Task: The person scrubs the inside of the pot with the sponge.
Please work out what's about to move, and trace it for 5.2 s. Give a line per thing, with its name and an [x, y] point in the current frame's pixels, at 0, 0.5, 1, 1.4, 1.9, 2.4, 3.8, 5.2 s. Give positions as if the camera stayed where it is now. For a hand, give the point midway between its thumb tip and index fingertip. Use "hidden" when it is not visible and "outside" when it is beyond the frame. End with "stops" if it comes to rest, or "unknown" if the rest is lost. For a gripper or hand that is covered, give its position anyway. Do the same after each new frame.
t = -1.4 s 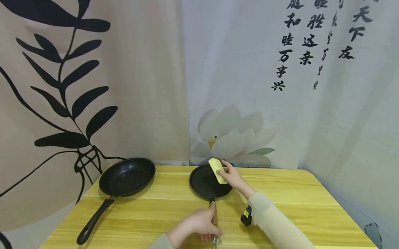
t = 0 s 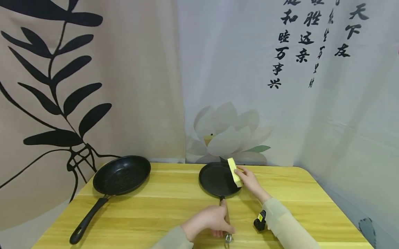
yellow sponge: [234, 172] [251, 173] [260, 172] [259, 172] [259, 171] [254, 165] [205, 158] [180, 159]
flat black pan with wooden handle: [220, 181] [236, 181] [246, 180] stops
left hand: [225, 214] [244, 214] [256, 213] [258, 212] [260, 211] [257, 204] [127, 188] [99, 205]
right hand: [232, 168] [249, 168] [257, 168] [256, 167] [256, 167] [251, 160] [203, 155] [178, 156]

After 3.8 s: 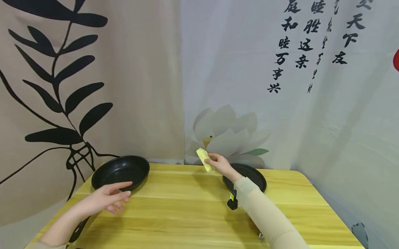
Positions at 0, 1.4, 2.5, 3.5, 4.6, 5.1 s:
yellow sponge: [204, 159] [180, 159] [161, 167] [161, 172] [181, 171] [191, 171]
deep black frying pan with black handle: [120, 175] [122, 177] [140, 182] [145, 183] [165, 182] [177, 181]
left hand: [128, 188] [98, 204] [123, 213] [130, 215] [155, 214] [167, 213]
right hand: [203, 156] [178, 157] [160, 163] [158, 169] [179, 168] [188, 167]

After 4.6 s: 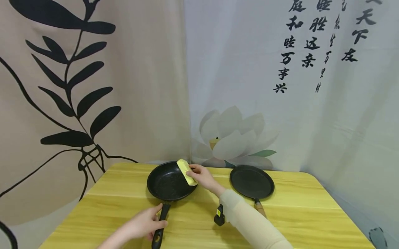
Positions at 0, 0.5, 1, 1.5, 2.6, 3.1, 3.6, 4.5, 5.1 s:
yellow sponge: [186, 172] [197, 172] [207, 172] [216, 171] [218, 171] [221, 175] [220, 181] [218, 187] [213, 189]
deep black frying pan with black handle: [171, 183] [182, 182] [193, 181] [202, 180] stops
left hand: [161, 214] [173, 214] [186, 212] [196, 210] [199, 213] stops
right hand: [185, 169] [194, 168] [204, 168] [212, 168] [212, 169] [215, 176] [215, 182] [211, 187] [205, 190]

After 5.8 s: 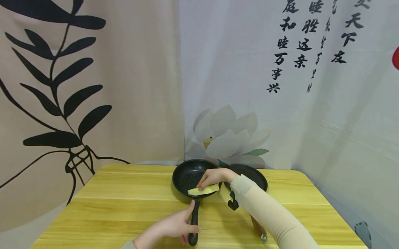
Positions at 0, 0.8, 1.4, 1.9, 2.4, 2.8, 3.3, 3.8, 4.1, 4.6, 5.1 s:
yellow sponge: [203, 190] [195, 189] [194, 188] [191, 187] [188, 184] [186, 182] [185, 179] [187, 177] [187, 176] [187, 174] [191, 171]
right hand: [194, 189] [187, 185] [186, 186] [182, 183] [179, 180] [177, 178] [176, 173] [178, 171] [179, 171] [181, 174] [186, 175]

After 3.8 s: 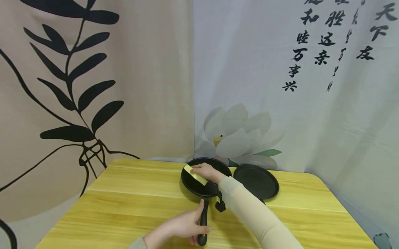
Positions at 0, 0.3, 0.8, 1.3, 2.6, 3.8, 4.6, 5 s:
yellow sponge: [196, 175] [197, 174] [197, 172] [201, 169] [214, 167] [221, 168] stops
right hand: [187, 169] [188, 169] [191, 172] [195, 173] [208, 169] [216, 171] [220, 175] [218, 175]

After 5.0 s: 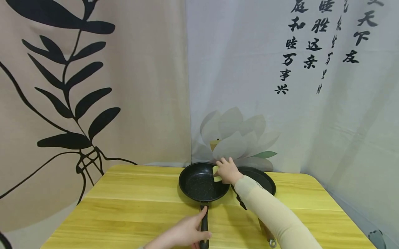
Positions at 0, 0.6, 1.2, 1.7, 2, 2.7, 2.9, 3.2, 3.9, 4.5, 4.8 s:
yellow sponge: [218, 174] [217, 173] [218, 175] [220, 180] [220, 183] [220, 189] [220, 190] [219, 191] [212, 193] [207, 192] [207, 191]
right hand: [215, 177] [213, 177] [215, 180] [215, 182] [215, 185] [215, 189] [214, 190] [212, 191] [203, 195] [199, 195] [199, 195]

